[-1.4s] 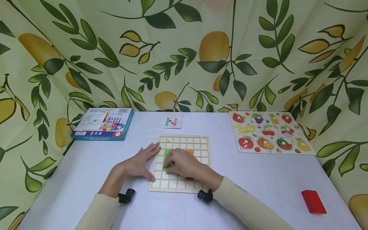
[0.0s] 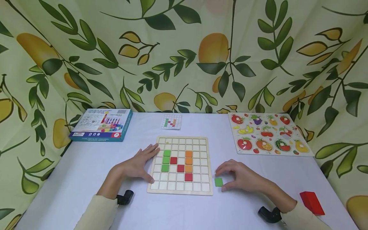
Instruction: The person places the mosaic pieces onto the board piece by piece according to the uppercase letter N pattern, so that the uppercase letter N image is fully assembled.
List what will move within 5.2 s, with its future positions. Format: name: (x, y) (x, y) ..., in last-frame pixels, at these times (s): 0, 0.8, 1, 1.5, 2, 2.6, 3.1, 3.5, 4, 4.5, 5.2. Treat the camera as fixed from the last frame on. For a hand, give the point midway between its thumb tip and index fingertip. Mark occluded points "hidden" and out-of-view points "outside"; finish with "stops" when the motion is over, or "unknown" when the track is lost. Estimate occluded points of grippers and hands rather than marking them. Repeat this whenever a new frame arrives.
green square mosaic tile: (219, 182) (219, 184) (219, 183) (217, 172) (206, 170) (189, 171) (173, 172) (165, 174) (163, 177) (164, 177) hidden
right hand: (219, 185) (218, 187) (219, 186) (218, 177) (207, 175) (190, 176) (173, 177) (166, 179) (165, 182) (164, 183) unknown

